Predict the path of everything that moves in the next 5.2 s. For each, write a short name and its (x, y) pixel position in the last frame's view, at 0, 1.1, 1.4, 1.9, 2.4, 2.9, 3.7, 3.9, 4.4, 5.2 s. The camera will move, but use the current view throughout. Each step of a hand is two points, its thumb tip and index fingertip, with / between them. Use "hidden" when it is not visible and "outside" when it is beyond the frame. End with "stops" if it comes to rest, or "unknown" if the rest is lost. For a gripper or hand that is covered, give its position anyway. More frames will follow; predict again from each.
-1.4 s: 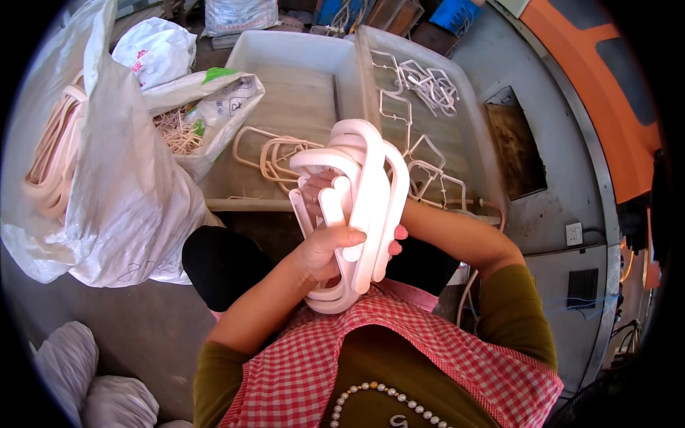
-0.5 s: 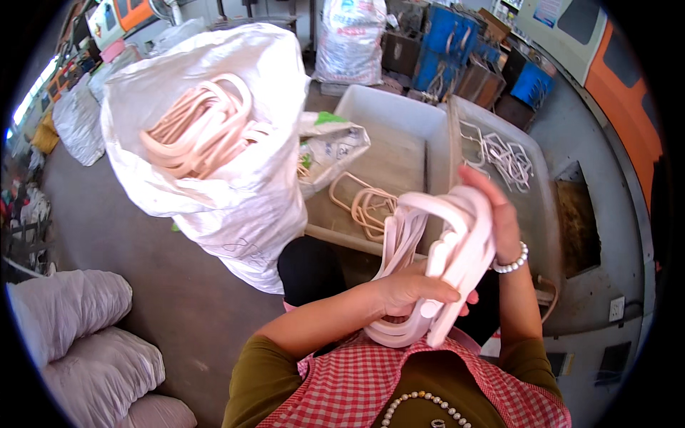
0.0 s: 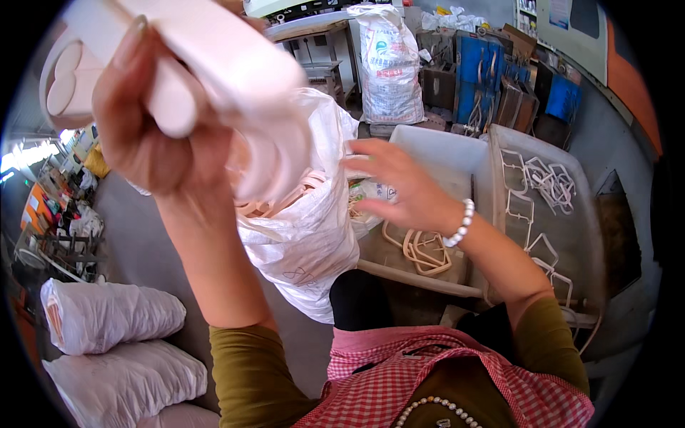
thick bundle of pink plastic handles: (198, 91) (290, 182) (297, 177) (264, 190) (264, 190) hidden hidden hidden hidden hidden
large white woven sack: (300, 219) (290, 204) (285, 205) (282, 208) (286, 208) (272, 191) (265, 229) stops
small bunch of pink plastic handles: (421, 246) (421, 246) (421, 246) (421, 246) (421, 246) (421, 246) (421, 246) (420, 244) (433, 225) (477, 191)
thin pink plastic sprues: hidden hidden hidden hidden hidden hidden (445, 219) (441, 220) (448, 196) (451, 178)
left hand: (128, 68)/outside (322, 244)/(335, 210) (306, 226)/(312, 198) (338, 183)/(335, 154) (230, 268)/(227, 251) (159, 209)/(160, 186) (426, 240)/(420, 229) (421, 242)/(415, 231) (411, 226)/(403, 217) (432, 207)/(429, 212)
right hand: (365, 202)/(350, 164) (353, 163)/(348, 161) (367, 172)/(366, 167) (362, 168)/(352, 163) (373, 170)/(360, 160) (383, 123)/(371, 90) (435, 279)/(430, 270) (427, 275)/(424, 270) (448, 259)/(444, 251) (500, 220)/(497, 209)

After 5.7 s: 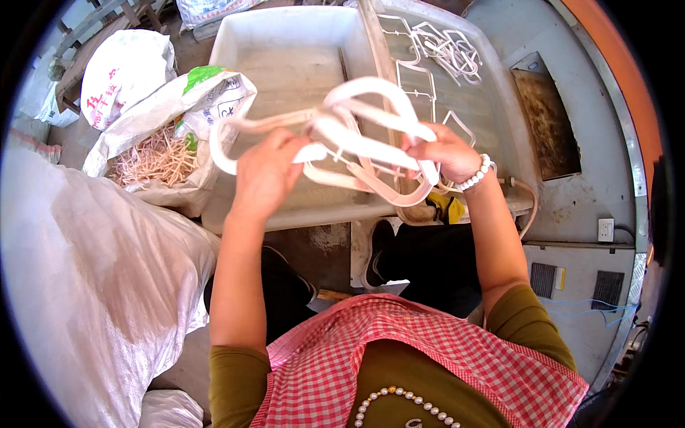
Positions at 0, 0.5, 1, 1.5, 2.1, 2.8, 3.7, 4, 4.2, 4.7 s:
small bunch of pink plastic handles: (337, 141) (345, 166) (365, 144) (379, 151) (373, 154) (364, 150) (357, 150) (354, 156) (354, 166) (336, 173)
thin pink plastic sprues: (348, 158) (340, 142) (335, 130) (362, 164) (370, 170) (341, 155) (338, 156) (342, 164) (347, 173) (344, 179)
left hand: (306, 161)/(304, 144) (344, 181)/(359, 164) (259, 160)/(256, 146) (299, 168)/(300, 155) (306, 182)/(309, 171) (305, 170)/(300, 165) (300, 167)/(288, 169) (302, 170)/(291, 170) (303, 178)/(294, 175) (295, 183)/(289, 176)
right hand: (414, 152)/(403, 148) (385, 168)/(376, 167) (471, 109)/(464, 103) (449, 104)/(440, 109) (418, 122)/(408, 123) (424, 102)/(414, 100) (438, 94)/(431, 92) (429, 94)/(415, 87) (412, 101)/(421, 83) (384, 214)/(358, 165)

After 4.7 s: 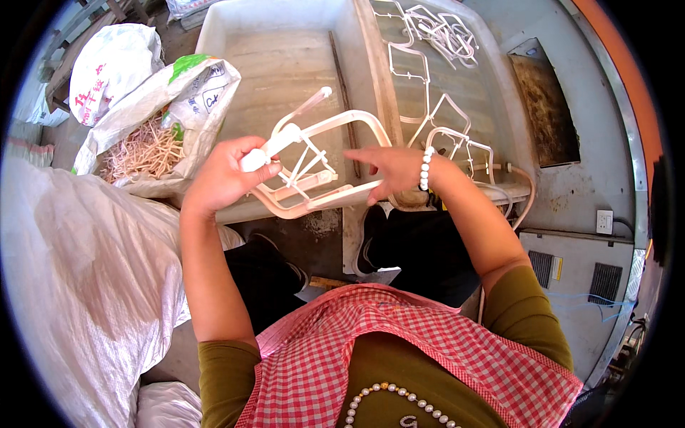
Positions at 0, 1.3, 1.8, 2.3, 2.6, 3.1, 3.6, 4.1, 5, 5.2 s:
small bunch of pink plastic handles: (319, 158) (339, 119) (325, 142) (311, 172) (336, 126) (309, 162) (340, 127) (345, 190) (321, 177) (325, 173)
thin pink plastic sprues: (310, 166) (334, 95) (305, 92) (289, 140) (307, 104) (276, 113) (295, 118) (352, 161) (261, 141) (285, 118)
left hand: (278, 169)/(272, 162) (296, 147)/(276, 146) (277, 125)/(271, 119) (262, 131)/(255, 125) (275, 135)/(258, 139) (251, 127)/(252, 132) (271, 132)/(265, 133) (320, 166)/(311, 159) (303, 139)/(315, 137) (336, 159)/(336, 150)
right hand: (374, 200)/(346, 149) (387, 109)/(394, 103) (358, 125)/(350, 129) (339, 230)/(335, 223) (358, 105)/(363, 112) (334, 182)/(320, 169) (366, 143)/(360, 140) (420, 86)/(420, 92) (304, 143)/(296, 137) (324, 118)/(306, 141)

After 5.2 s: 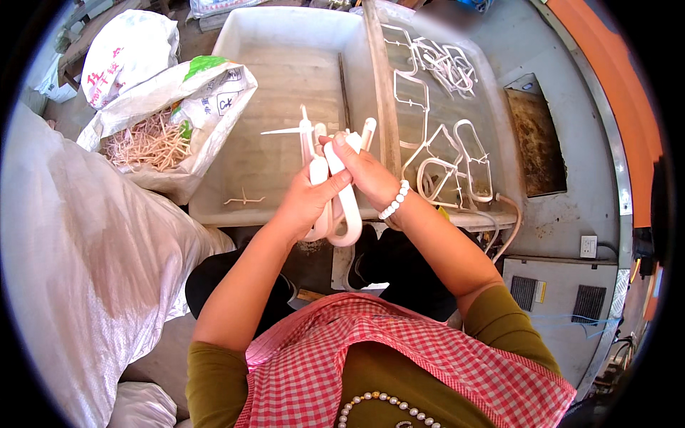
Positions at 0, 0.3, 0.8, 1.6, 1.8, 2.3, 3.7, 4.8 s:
small bunch of pink plastic handles: (332, 184) (322, 178) (304, 189) (314, 194) (314, 204) (310, 200) (323, 196) (294, 266)
thin pink plastic sprues: (300, 128) (301, 127) (313, 165) (376, 125) (373, 171) (176, 71) hidden hidden
left hand: (344, 171)/(343, 164) (349, 179)/(342, 166) (335, 168)/(339, 168) (345, 206)/(343, 188) (302, 161)/(308, 164) (316, 164)/(319, 161) (242, 138)/(298, 153) (255, 210)/(281, 163)
right hand: (338, 132)/(316, 153) (372, 112)/(321, 149) (330, 187)/(322, 172) (368, 112)/(354, 120) (355, 162)/(355, 153) (186, 99)/(184, 50) (391, 223)/(375, 217) (359, 285)/(348, 257)

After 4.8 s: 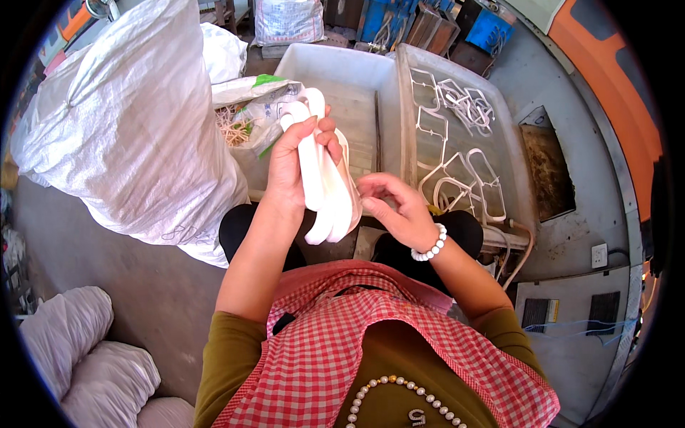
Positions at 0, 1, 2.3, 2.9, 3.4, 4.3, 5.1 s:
large white woven sack: (139, 144) (139, 144) (139, 144) (139, 144) (133, 131) (126, 149) (144, 138)
small bunch of pink plastic handles: (323, 171) (328, 183) (348, 213) (308, 194) hidden hidden (86, 65)
left hand: (310, 119)/(327, 108) (303, 131)/(305, 126) (405, 245)/(401, 217) (357, 281)/(361, 244) unknown
right hand: (367, 204)/(361, 180) (371, 179)/(367, 179) (418, 162)/(385, 153) (391, 92)/(372, 61) (177, 139)/(139, 124) (175, 166)/(150, 129) (162, 5)/(175, 5)

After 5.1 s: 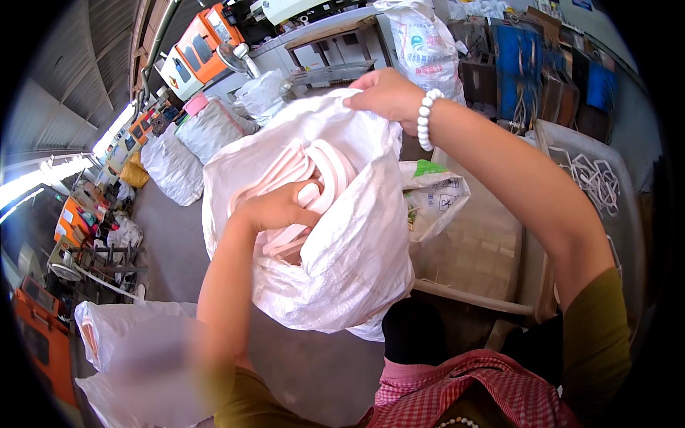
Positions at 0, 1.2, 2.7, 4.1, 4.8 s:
large white woven sack: (316, 214) (306, 218) (468, 260) stops
long brown stick: hidden hidden (515, 233) (587, 179) (589, 199)
left hand: (321, 220)/(326, 194) (178, 186)/(165, 180) (483, 322)/(491, 304) (486, 316)/(490, 300) (476, 319)/(479, 303)
right hand: (344, 102)/(353, 101) (406, 236)/(394, 200) (504, 286)/(508, 289) (576, 173)/(577, 172) (574, 212)/(568, 213)

